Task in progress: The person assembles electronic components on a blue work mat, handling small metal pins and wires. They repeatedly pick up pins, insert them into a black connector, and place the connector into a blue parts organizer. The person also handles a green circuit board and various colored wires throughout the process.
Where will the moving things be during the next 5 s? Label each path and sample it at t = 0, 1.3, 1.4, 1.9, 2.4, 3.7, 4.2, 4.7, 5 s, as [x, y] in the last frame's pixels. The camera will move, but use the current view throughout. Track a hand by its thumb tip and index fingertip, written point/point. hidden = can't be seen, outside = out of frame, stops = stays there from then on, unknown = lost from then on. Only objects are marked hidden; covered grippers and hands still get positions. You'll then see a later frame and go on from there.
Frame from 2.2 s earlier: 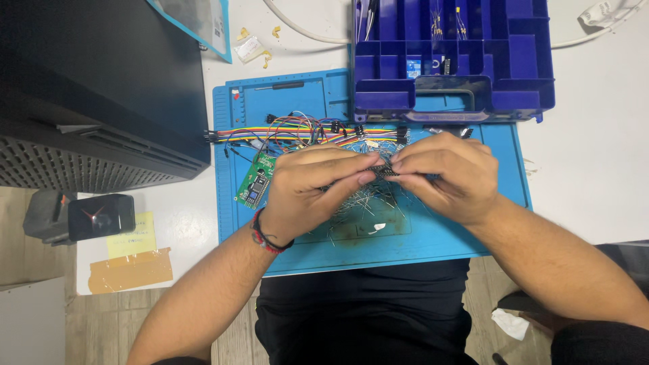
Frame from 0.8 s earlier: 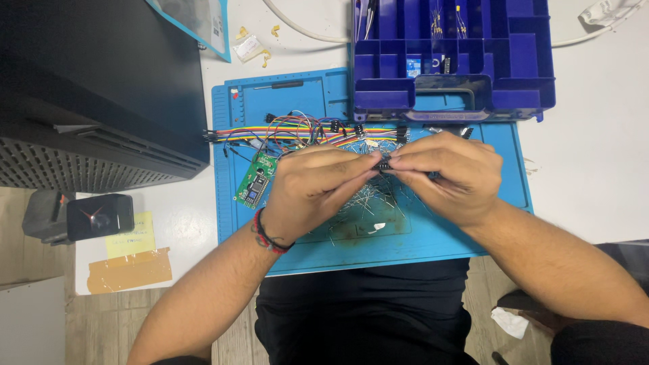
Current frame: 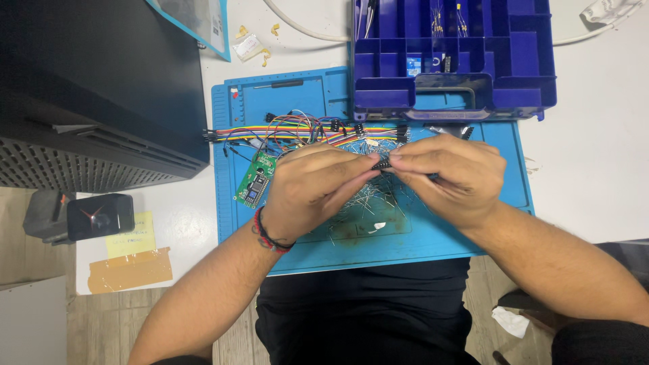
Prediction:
black multi-pin chip connector: [382, 162] [382, 170] [382, 171] [376, 174] [376, 172] [388, 181] [390, 186] [388, 180] [387, 177]
left hand: [368, 172]/[380, 161] [372, 178]/[382, 167] [372, 178]/[382, 168] [369, 181]/[377, 170] [372, 184]/[379, 168] [376, 186]/[383, 181] [380, 191]/[384, 185] [376, 187]/[382, 178] [374, 182]/[381, 173]
right hand: [388, 157]/[389, 164] [385, 165]/[388, 164] [385, 166]/[387, 165] [378, 172]/[376, 169] [383, 169]/[380, 165] [386, 175]/[385, 174] [388, 179]/[388, 180] [385, 174]/[387, 173] [384, 170]/[387, 172]

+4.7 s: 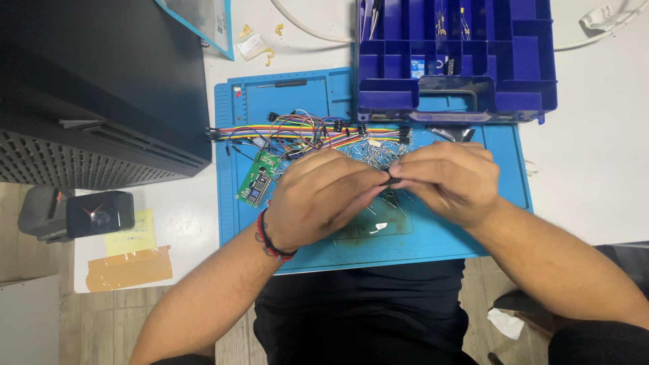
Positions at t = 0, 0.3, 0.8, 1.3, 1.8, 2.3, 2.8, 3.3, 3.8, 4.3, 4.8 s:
black multi-pin chip connector: [392, 180] [391, 177] [389, 177] [381, 166] [382, 165] [384, 159] [384, 158] [376, 157] stops
left hand: [380, 187]/[387, 178] [378, 182]/[386, 173] [382, 183]/[386, 175] [371, 172]/[377, 165] [373, 173]/[380, 163] [377, 173]/[379, 155] [378, 175]/[382, 156] [370, 164]/[377, 152] [370, 167]/[371, 152] stops
right hand: [389, 174]/[391, 174] [388, 171]/[391, 172] [389, 172]/[391, 170] [384, 163]/[384, 157] [385, 164]/[387, 159] [386, 154]/[389, 151] [391, 151]/[392, 146] [385, 154]/[392, 143] [381, 154]/[384, 156] [380, 157]/[381, 149] [382, 157]/[381, 150]

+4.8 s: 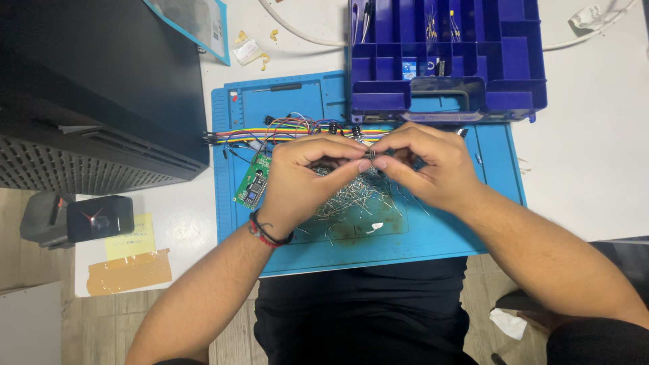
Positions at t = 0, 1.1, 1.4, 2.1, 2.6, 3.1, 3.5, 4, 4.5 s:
black multi-pin chip connector: [370, 155] [480, 56] [494, 56] hidden hidden hidden hidden hidden hidden
small black pinned component: hidden [360, 145] [362, 145] [368, 152] [381, 148] [494, 60] hidden hidden hidden
left hand: [368, 164]/[365, 155] [360, 156]/[354, 146] [363, 156]/[355, 145] [364, 160]/[363, 143] [365, 158]/[370, 140] [363, 158]/[364, 146] [358, 152]/[355, 125] [361, 156]/[353, 115] [359, 155]/[354, 120]
right hand: [376, 157]/[375, 150] [490, 64]/[494, 57] [502, 61]/[512, 52] [374, 157]/[373, 146] [388, 141]/[388, 138] [502, 64]/[504, 61] [405, 133]/[415, 106] [385, 146]/[395, 112] [499, 69]/[506, 34]

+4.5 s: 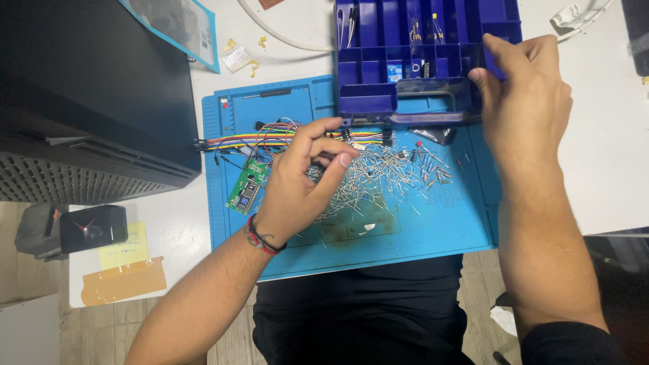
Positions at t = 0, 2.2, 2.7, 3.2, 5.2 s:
right hand: [482, 69]/[488, 35] [404, 115]/[396, 115] [404, 115]/[396, 114] [402, 120]/[402, 117] [401, 121]/[400, 120]

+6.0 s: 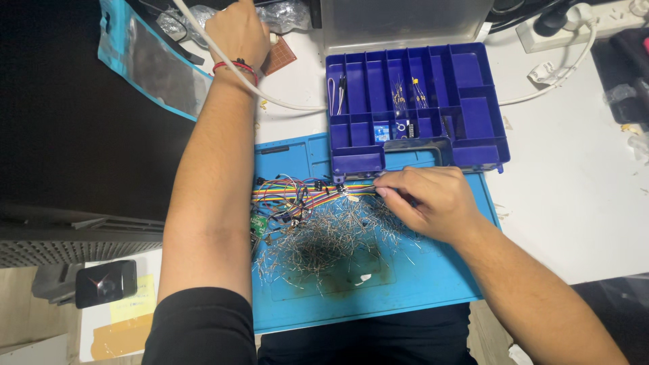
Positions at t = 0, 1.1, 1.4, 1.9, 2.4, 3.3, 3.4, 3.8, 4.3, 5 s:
left hand: [252, 23]/[245, 17] [309, 212]/[309, 204] [325, 225]/[317, 214] [316, 227]/[298, 234] [314, 216]/[295, 227] [335, 221]/[336, 217] [336, 222]/[339, 215] [331, 216]/[339, 210] [334, 217]/[340, 212] [330, 210]/[338, 208]
right hand: [382, 186]/[379, 185] [348, 225]/[343, 209] [349, 218]/[345, 208] [343, 216]/[344, 216] [342, 217]/[341, 219] [346, 219]/[343, 214] [345, 218]/[342, 212] [342, 221]/[343, 209] [349, 210]/[346, 208] [349, 208]/[348, 204]

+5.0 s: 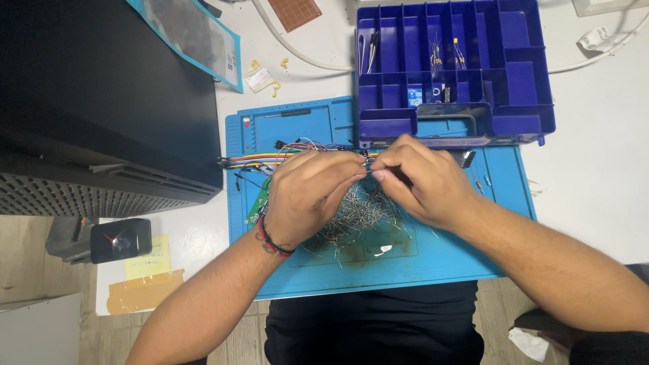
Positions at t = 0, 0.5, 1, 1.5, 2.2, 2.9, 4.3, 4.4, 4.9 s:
left hand: [359, 170]/[369, 168] [362, 173]/[369, 174] [362, 176]/[370, 174] [362, 173]/[369, 173] [361, 170]/[368, 169] [362, 170]/[369, 169] [361, 167]/[368, 166] [359, 166]/[366, 165] [353, 159]/[357, 157]
right hand: [377, 171]/[376, 167] [377, 171]/[377, 168] [375, 167]/[376, 167] [376, 164]/[376, 164] [376, 162]/[381, 166] [374, 163]/[375, 166] [374, 161]/[378, 160] [373, 160]/[377, 159] [380, 149]/[379, 151]

